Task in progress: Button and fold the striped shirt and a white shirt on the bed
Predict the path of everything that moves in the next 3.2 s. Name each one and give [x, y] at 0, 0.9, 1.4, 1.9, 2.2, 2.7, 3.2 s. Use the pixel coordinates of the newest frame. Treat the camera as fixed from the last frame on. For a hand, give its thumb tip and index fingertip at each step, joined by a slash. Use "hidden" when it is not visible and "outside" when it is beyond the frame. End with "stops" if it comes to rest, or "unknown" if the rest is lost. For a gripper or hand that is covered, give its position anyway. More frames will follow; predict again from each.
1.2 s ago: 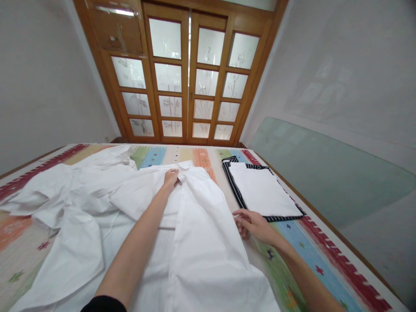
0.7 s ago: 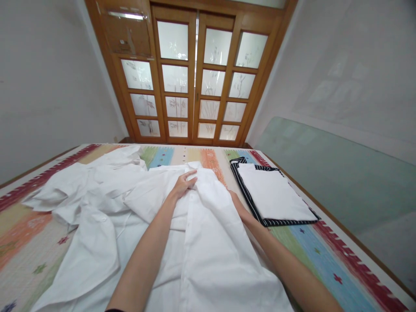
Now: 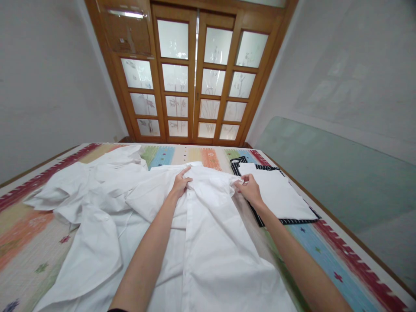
right hand: [235, 181]/[241, 179] [234, 181]/[236, 184] [234, 179]/[232, 185] unknown

